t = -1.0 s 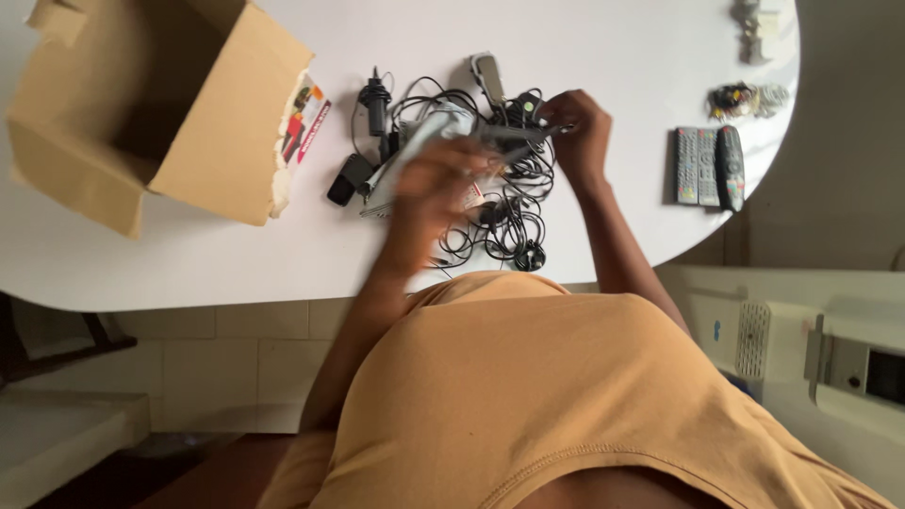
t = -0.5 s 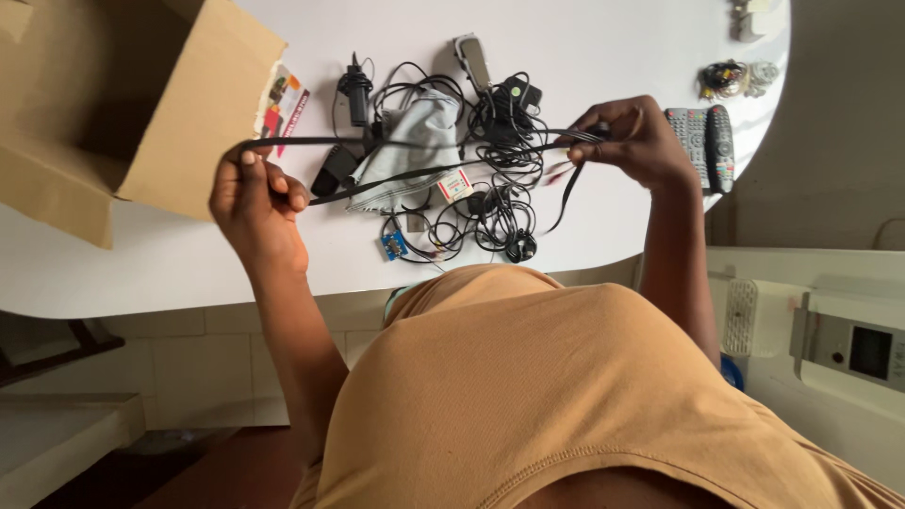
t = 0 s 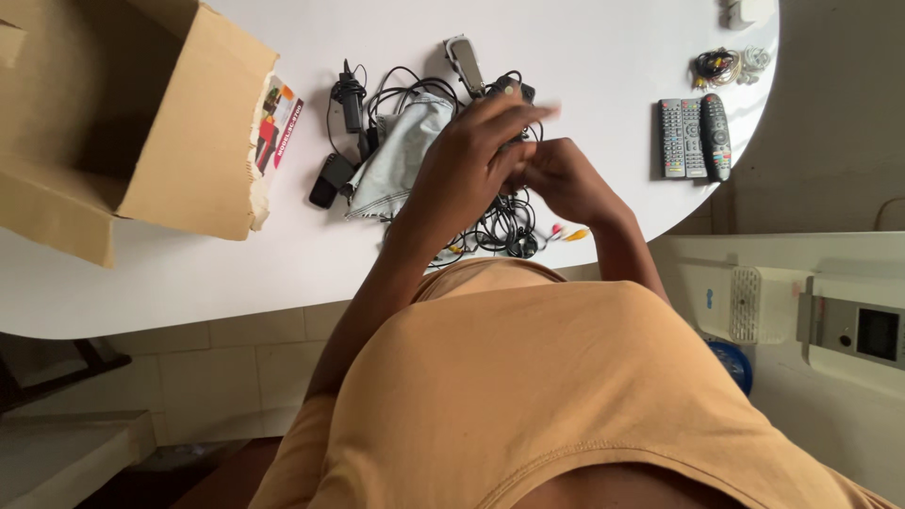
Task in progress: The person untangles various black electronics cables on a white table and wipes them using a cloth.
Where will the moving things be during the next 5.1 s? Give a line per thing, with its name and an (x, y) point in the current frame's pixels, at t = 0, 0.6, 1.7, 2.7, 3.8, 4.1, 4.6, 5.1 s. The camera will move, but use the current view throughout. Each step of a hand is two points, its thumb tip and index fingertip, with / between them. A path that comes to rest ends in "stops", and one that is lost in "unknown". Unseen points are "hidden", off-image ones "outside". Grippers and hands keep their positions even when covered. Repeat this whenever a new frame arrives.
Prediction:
black AV cable with colored RCA plugs: (520, 175) (485, 122) (515, 174) (254, 186) (425, 93) (446, 85) (538, 185) (517, 161)
gray cloth: (399, 153) (399, 153) (399, 153) (399, 153) (637, 179) (716, 148) outside (534, 124)
left hand: (528, 159)/(534, 100) (379, 123)/(379, 137) (246, 179)/(265, 166) (231, 206)/(255, 201) (412, 71)/(399, 75) (466, 106)/(468, 121) (545, 181)/(543, 167) (522, 175)/(513, 181)
right hand: (507, 162)/(496, 171) (576, 133)/(579, 126) (850, 109)/(811, 105) (503, 134)/(493, 121) (724, 164)/(750, 168) (789, 180)/(829, 160) (586, 147)/(539, 101) (531, 88)/(525, 104)

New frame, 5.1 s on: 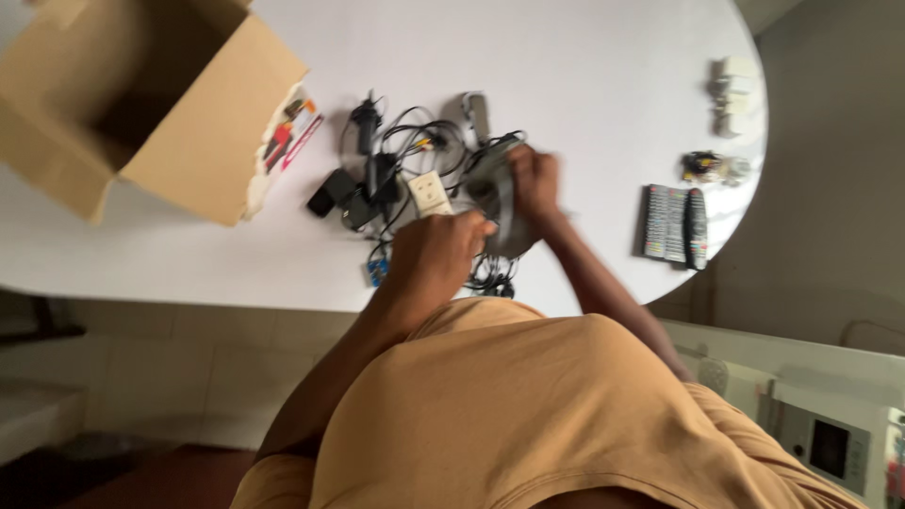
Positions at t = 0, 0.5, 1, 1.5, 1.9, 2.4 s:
black AV cable with colored RCA plugs: (489, 215) (460, 201) (418, 128) (513, 213) (511, 226) (450, 187)
gray cloth: (499, 191) (595, 172) (625, 180) (492, 209) (472, 210) (584, 181)
left hand: (486, 232)/(478, 235) (332, 248)/(317, 287) (284, 188)/(300, 195) (487, 217)/(496, 225) (494, 240)/(495, 244) (306, 200)/(319, 205)
right hand: (517, 150)/(511, 163) (642, 121)/(622, 145) (716, 141)/(676, 146) (561, 210)/(549, 189) (545, 183)/(530, 206) (640, 138)/(620, 145)

